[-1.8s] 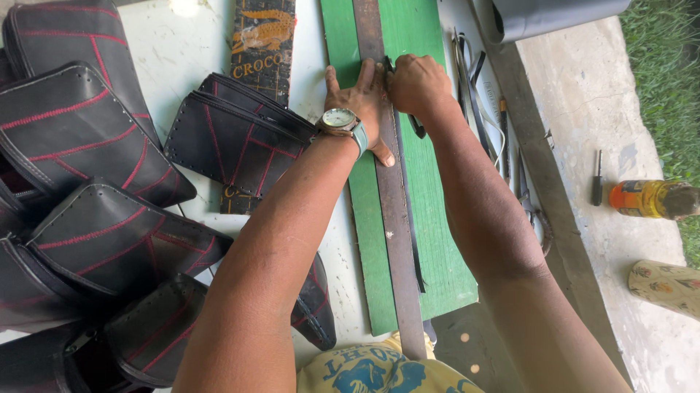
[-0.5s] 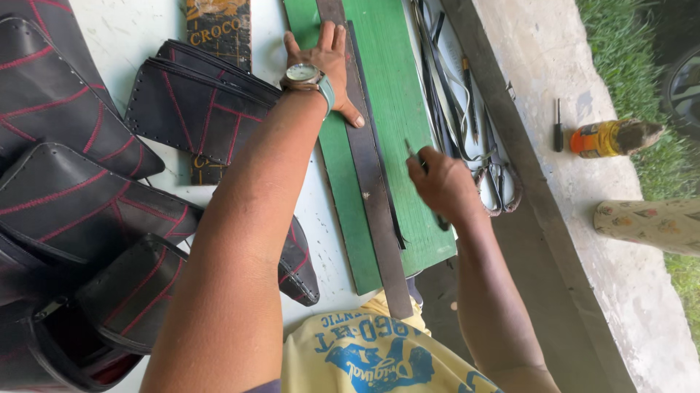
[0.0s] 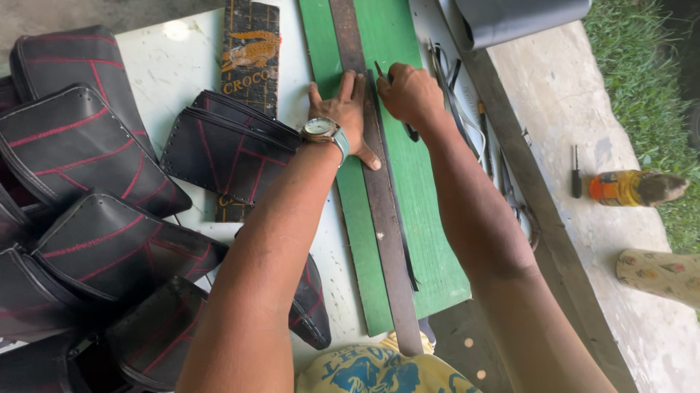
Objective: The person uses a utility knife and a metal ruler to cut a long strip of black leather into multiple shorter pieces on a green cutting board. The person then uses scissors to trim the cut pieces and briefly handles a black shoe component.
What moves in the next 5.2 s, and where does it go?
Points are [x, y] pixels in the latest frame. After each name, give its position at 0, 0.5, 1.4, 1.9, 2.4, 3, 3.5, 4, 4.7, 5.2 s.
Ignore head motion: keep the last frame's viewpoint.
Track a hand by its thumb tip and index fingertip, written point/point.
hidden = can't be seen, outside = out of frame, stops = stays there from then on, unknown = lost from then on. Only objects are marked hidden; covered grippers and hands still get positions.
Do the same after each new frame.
light blue utility knife: [398, 106] [393, 111] [399, 192] [401, 217] [408, 254] [411, 288] [425, 291] [430, 215] [421, 218] [421, 218]
thin black leather strip: hidden hidden hidden hidden hidden hidden hidden [385, 177] [387, 158] [414, 160]
left hand: [374, 171]/[356, 72] [371, 174]/[357, 75] [373, 198]/[370, 154] [381, 254]/[367, 165] [383, 250]/[368, 165] [381, 252]/[367, 162] [379, 245]/[370, 153] [374, 64]/[377, 52] [392, 53]/[396, 40] [447, 39]/[457, 22]
right hand: [381, 81]/[393, 85] [368, 84]/[383, 89] [385, 182]/[398, 184] [388, 208]/[401, 209] [397, 246]/[410, 250] [407, 284]/[420, 290] [431, 310]/[437, 309] [453, 249]/[469, 222] [430, 281]/[444, 248] [415, 255]/[435, 211]

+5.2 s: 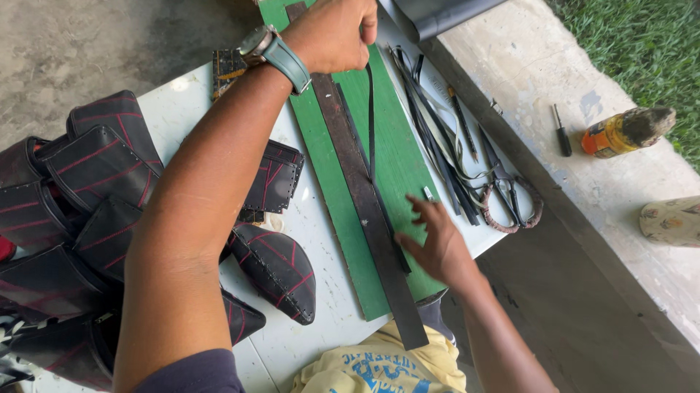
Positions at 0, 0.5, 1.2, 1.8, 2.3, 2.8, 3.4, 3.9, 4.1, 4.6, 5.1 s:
large scissors with wrapped handles: [500, 177] [500, 177] [500, 177] [500, 177] [500, 177] [500, 177] [500, 173] [537, 191] [547, 222] [472, 248] [470, 250]
thin black leather strip: [372, 153] [387, 166] [417, 249] [444, 272] [437, 260] [436, 258] [424, 241] [443, 236] [468, 247] [515, 234] [514, 234]
left hand: [361, 52]/[363, 37] [326, 32]/[317, 29] [320, 250]/[323, 203] [437, 293]/[446, 268] [436, 282]/[457, 241] [427, 255]/[434, 220] [421, 255]/[427, 219] [440, 250]/[447, 212] [463, 258]/[473, 218] [511, 241]/[529, 196] [508, 243]/[530, 202]
right hand: [397, 237]/[406, 194] [407, 209]/[392, 194] [445, 252]/[428, 253] [457, 233]/[436, 221] [451, 265]/[436, 251] [458, 244]/[445, 243] [518, 218]/[532, 204] [524, 225]/[547, 219] [529, 255]/[532, 250] [465, 290]/[478, 290] [464, 288]/[481, 290]

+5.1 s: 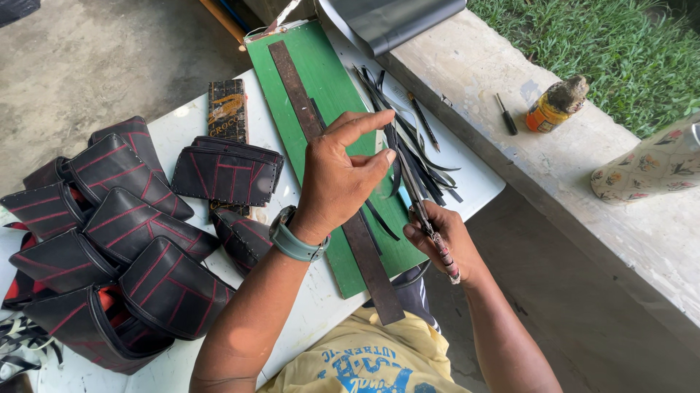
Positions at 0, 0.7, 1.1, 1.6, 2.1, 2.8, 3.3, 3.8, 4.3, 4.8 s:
large scissors with wrapped handles: [419, 207] [416, 210] [448, 197] [473, 174] [461, 158] stops
thin black leather strip: [390, 140] [389, 140] [386, 143] [373, 144] [378, 161] [392, 137] [405, 127] hidden hidden hidden
thin black leather strip: [378, 217] [378, 217] [378, 217] [378, 217] [378, 217] [378, 217] [378, 217] [378, 217] [325, 164] [295, 149]
left hand: [390, 149]/[392, 111] [389, 152]/[389, 113] [386, 156]/[385, 119] [359, 151]/[367, 117] [370, 158]/[369, 153] [347, 109]/[352, 107] [370, 76]/[374, 78] [298, 141]/[284, 100] [302, 150]/[293, 112] [315, 118]/[310, 107]
right hand: [405, 229]/[421, 231] [404, 229]/[421, 236] [420, 209]/[431, 217] [480, 202]/[491, 189] [458, 185]/[480, 160] [440, 165]/[440, 167] [426, 158]/[442, 145] [341, 129]/[339, 115] [310, 111]/[306, 105] [323, 86]/[326, 82]

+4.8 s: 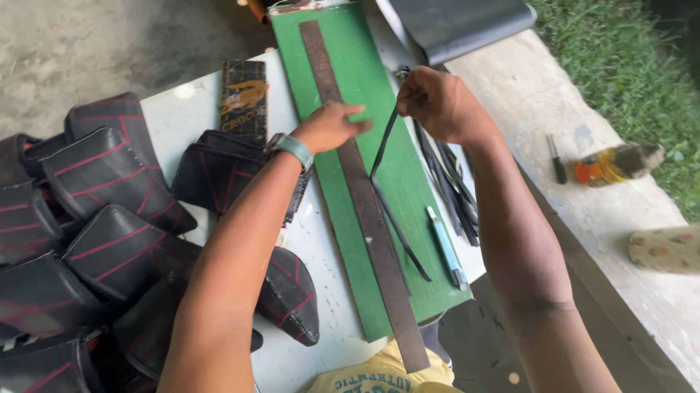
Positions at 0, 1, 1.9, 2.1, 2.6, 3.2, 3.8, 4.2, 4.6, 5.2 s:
large scissors with wrapped handles: [508, 194] [508, 194] [508, 194] [508, 194] [508, 194] [508, 194] [508, 194] [510, 189] [501, 189] [545, 236]
thin black leather strip: [374, 180] outside hidden hidden hidden outside outside outside outside outside
left hand: [377, 126]/[364, 106] [681, 300]/[644, 222] [487, 142]/[498, 135] [474, 150]/[483, 141] [461, 156]/[465, 149] [463, 259]/[463, 212] [501, 285]/[520, 247] [482, 262]/[496, 228] [481, 249]/[491, 223] [511, 267]/[516, 242]
right hand: [405, 100]/[408, 95] outside [482, 277]/[468, 248] [478, 275]/[463, 259] [476, 277]/[465, 260] [546, 299]/[526, 277] [553, 250]/[551, 227] [539, 234]/[551, 214] [523, 229]/[537, 215] [544, 276]/[567, 255]

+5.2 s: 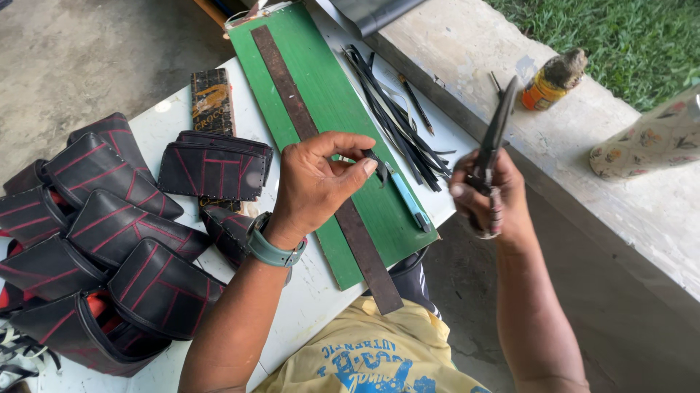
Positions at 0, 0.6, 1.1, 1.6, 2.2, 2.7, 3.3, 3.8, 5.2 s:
large scissors with wrapped handles: [485, 169] [437, 191] [439, 201] [442, 203] [439, 203] [478, 165] [414, 150] [418, 159] [396, 202]
thin black leather strip: [377, 164] [389, 156] [401, 153] [401, 152] [398, 155] [394, 151] [353, 160] [348, 174] [344, 144]
left hand: [371, 165]/[372, 144] [382, 157]/[381, 137] [397, 152]/[396, 133] [394, 148]/[394, 132] [392, 147]/[391, 132] [386, 156]/[385, 135] [348, 167]/[342, 136] [340, 176]/[341, 138] [346, 152]/[347, 119]
right hand: [452, 189]/[469, 165] [418, 216]/[420, 205] [426, 229]/[429, 212] [427, 224]/[432, 208] [421, 223]/[429, 209] [432, 186]/[448, 172] [371, 176]/[388, 151] [374, 188]/[395, 162] [381, 225]/[386, 219]

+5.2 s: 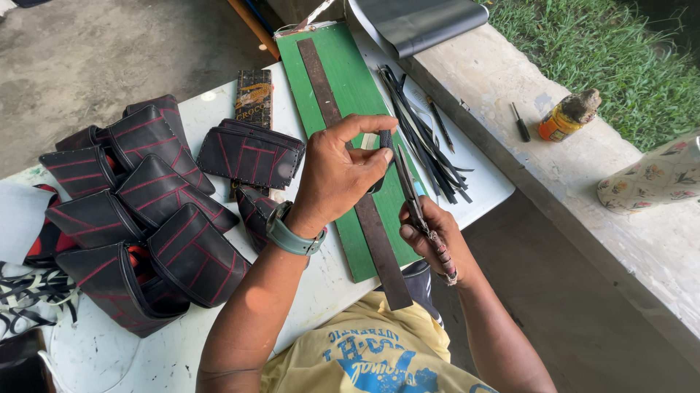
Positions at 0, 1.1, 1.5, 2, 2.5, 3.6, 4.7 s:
large scissors with wrapped handles: [417, 210] [415, 211] [414, 213] [477, 185] [481, 174] [486, 178] [486, 178]
thin black leather strip: [385, 144] [384, 147] [383, 156] [367, 138] [365, 137] [427, 131] hidden
left hand: [386, 151]/[392, 122] [384, 154]/[386, 125] [385, 152]/[387, 123] [371, 159]/[363, 106] [378, 160]/[360, 97] [407, 73]/[407, 64] [357, 69]/[371, 29]
right hand: [401, 229]/[406, 224] [401, 224]/[408, 220] [400, 220]/[408, 219] [474, 196]/[484, 182] [477, 194]/[497, 163] [453, 165]/[444, 178] [405, 235]/[414, 204]

